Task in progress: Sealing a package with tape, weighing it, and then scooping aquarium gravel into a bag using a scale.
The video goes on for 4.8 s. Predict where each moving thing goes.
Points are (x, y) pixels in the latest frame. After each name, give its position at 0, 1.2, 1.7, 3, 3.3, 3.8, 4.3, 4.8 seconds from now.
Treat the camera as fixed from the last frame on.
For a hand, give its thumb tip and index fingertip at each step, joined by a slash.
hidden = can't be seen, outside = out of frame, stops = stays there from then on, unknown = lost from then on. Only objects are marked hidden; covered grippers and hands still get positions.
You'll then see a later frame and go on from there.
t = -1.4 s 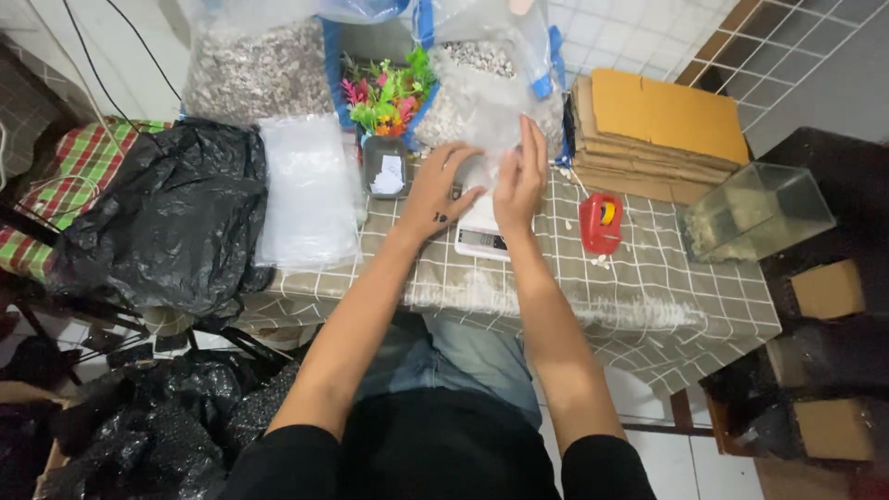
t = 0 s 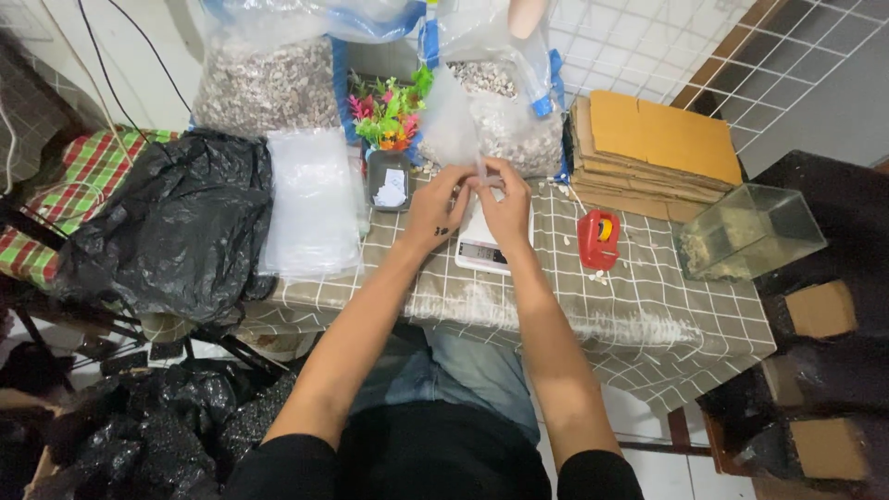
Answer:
small clear plastic bag: (456, 132) (455, 155) (484, 162) (462, 172) (465, 198) (467, 183) stops
left hand: (470, 184)/(477, 171) (444, 164)/(441, 157) (492, 204)/(484, 164) (447, 173)/(451, 161) (474, 192)/(484, 163) (454, 167)/(458, 159) (468, 195)/(468, 173) (445, 177)/(459, 180)
right hand: (467, 177)/(479, 158) (466, 175)/(466, 172) (501, 165)/(510, 153) (467, 177)/(467, 170) (480, 170)/(480, 171) (467, 185)/(489, 168) (490, 187)/(499, 175) (476, 185)/(486, 163)

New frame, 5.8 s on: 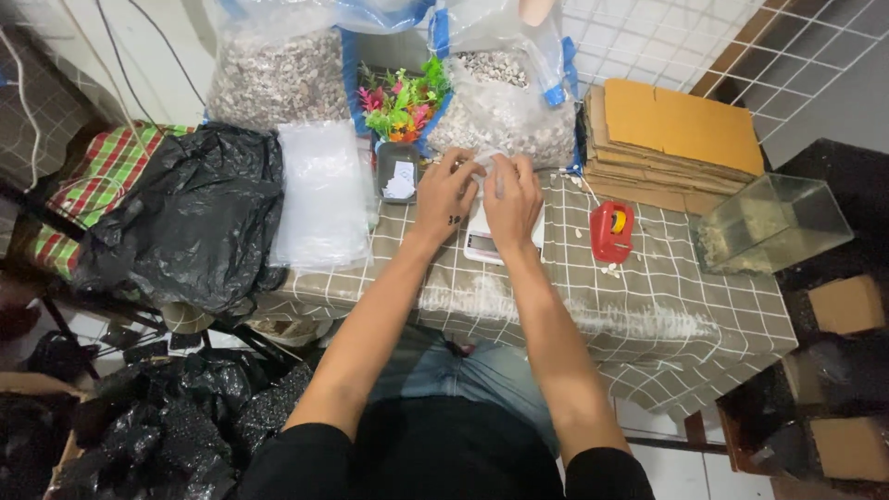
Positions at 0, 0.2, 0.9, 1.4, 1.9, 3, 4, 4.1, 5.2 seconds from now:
small clear plastic bag: (481, 169) (493, 169) (454, 108) (481, 39) (469, 48) (476, 52) (481, 49) (477, 49) (482, 34)
pale pink plastic scoop: (535, 10) (535, 10) (535, 10) outside (552, 46) (514, 103) (506, 63) (506, 61) (512, 94)
left hand: (474, 177)/(482, 172) (482, 181)/(489, 175) (437, 102)/(439, 99) (477, 45)/(481, 27) (464, 50)/(469, 36) (478, 61)/(475, 40) (495, 65)/(487, 29) (490, 62)/(485, 28) (472, 36)/(476, 21)
right hand: (495, 170)/(493, 158) (504, 165)/(502, 159) (531, 109)/(521, 116) outside outside (542, 65)/(544, 64) (525, 10)/outside (527, 4)/outside (537, 46)/(535, 51)

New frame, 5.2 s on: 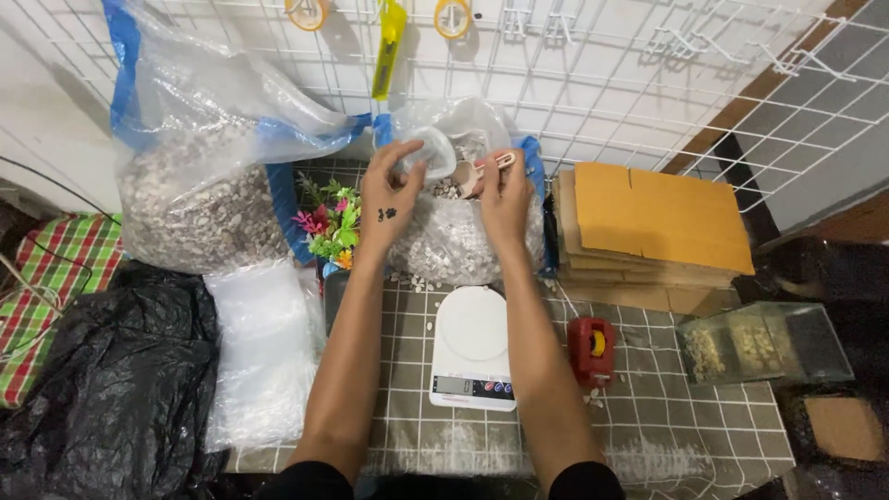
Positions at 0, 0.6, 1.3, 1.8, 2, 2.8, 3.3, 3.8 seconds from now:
small clear plastic bag: (428, 157) (427, 158) (450, 165) (433, 166) (439, 157) (401, 148) (407, 150) (434, 166)
pale pink plastic scoop: (476, 172) (490, 174) (521, 145) (463, 148) (484, 142) (456, 166) (483, 172) (488, 176)
left hand: (417, 162)/(420, 142) (416, 164)/(415, 138) (444, 177)/(445, 148) (436, 169)/(432, 142) (430, 164)/(430, 140) (383, 151)/(380, 126) (403, 155)/(392, 134) (425, 173)/(423, 152)
right hand: (494, 159)/(492, 161) (527, 160)/(525, 160) (573, 137)/(573, 138) (487, 147)/(486, 139) (511, 149)/(516, 132) (477, 165)/(487, 151) (491, 160)/(498, 156) (508, 154)/(513, 155)

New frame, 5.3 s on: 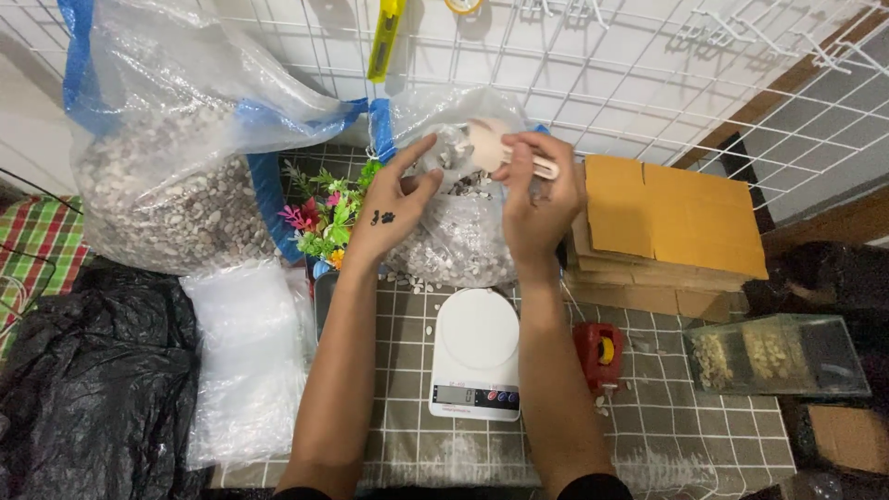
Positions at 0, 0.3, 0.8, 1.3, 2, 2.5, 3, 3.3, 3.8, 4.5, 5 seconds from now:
small clear plastic bag: (444, 156) (431, 155) (426, 162) (435, 167) (446, 161) (446, 159) (420, 140) (426, 145) (426, 147) (419, 145) (414, 144)
pale pink plastic scoop: (499, 150) (517, 154) (492, 169) (494, 174) (551, 151) (480, 156) (495, 167) (480, 179) (486, 173) (470, 178) (492, 169)
left hand: (434, 177)/(436, 142) (420, 166)/(411, 139) (407, 166)/(411, 146) (416, 180)/(432, 148) (440, 174)/(433, 133) (440, 163)/(440, 129) (427, 154)/(397, 110) (435, 172)/(401, 119) (454, 182)/(395, 120) (422, 185)/(392, 117) (416, 179)/(387, 117)
right hand: (522, 143)/(522, 137) (548, 135)/(542, 136) (521, 143)/(516, 148) (525, 147)/(522, 147) (611, 135)/(602, 132) (510, 140)/(503, 138) (515, 139)/(506, 150) (498, 147)/(495, 154) (500, 141)/(499, 138) (492, 133)/(497, 145) (506, 123)/(511, 135)

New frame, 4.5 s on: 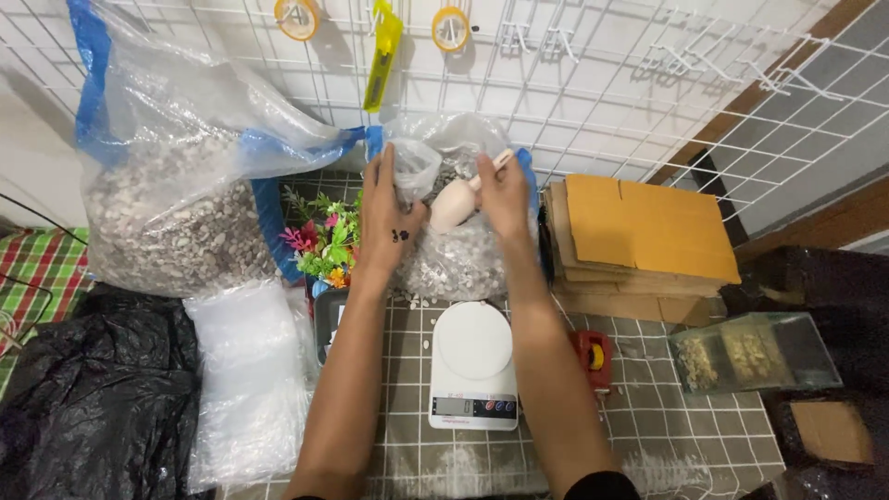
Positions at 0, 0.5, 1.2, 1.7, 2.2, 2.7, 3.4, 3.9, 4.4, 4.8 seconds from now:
small clear plastic bag: (414, 167) (409, 166) (417, 170) (426, 178) (434, 197) (434, 181) (444, 184) (441, 177) (428, 180) (437, 185)
pale pink plastic scoop: (461, 197) (482, 187) (493, 198) (488, 193) (485, 201) (501, 185) (500, 172) (488, 165) (482, 190) (483, 191)
left hand: (417, 204)/(388, 142) (413, 198)/(384, 142) (417, 204)/(394, 148) (426, 211)/(422, 178) (428, 190)/(431, 184) (423, 193)/(432, 160) (448, 202)/(454, 164) (438, 192)/(436, 158) (417, 184)/(417, 159) (419, 188)/(434, 163)
right hand: (481, 155)/(485, 166) (493, 145)/(498, 156) (507, 160)/(507, 167) (509, 164)/(510, 174) (506, 174)/(509, 174) (533, 163)/(543, 156) (543, 160)/(557, 153) (504, 169)/(513, 160) (510, 169)/(516, 165) (514, 172)/(517, 171)

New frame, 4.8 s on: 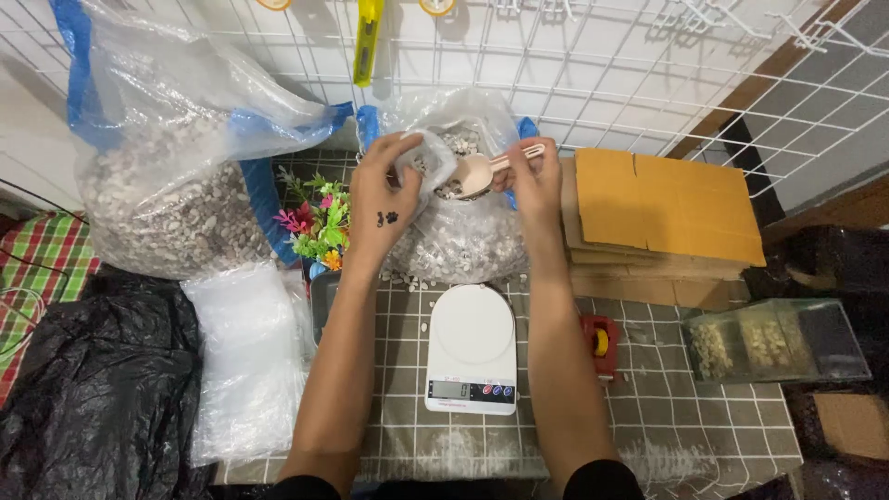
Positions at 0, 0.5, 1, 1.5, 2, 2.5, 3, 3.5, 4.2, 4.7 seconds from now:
small clear plastic bag: (429, 164) (444, 162) (436, 157) (398, 158) (397, 158) (404, 153) (429, 157) (423, 155) (407, 155) (410, 157)
pale pink plastic scoop: (483, 169) (539, 138) (486, 137) (485, 150) (471, 170) (497, 152) (493, 139) (469, 135) (479, 171) (470, 164)
left hand: (410, 168)/(425, 141) (441, 182)/(437, 134) (430, 175)/(421, 130) (383, 159)/(383, 122) (378, 156)/(382, 122) (380, 152)/(390, 127) (403, 147)/(421, 123) (399, 149)/(411, 122) (379, 146)/(385, 120) (387, 150)/(390, 125)
right hand: (516, 149)/(520, 147) (598, 127)/(601, 123) (505, 137)/(508, 128) (509, 139)/(513, 138) (499, 144)/(500, 144) (540, 137)/(540, 137) (545, 126)/(543, 125) (495, 140)/(498, 128) (504, 139)/(507, 151) (503, 148)/(501, 150)

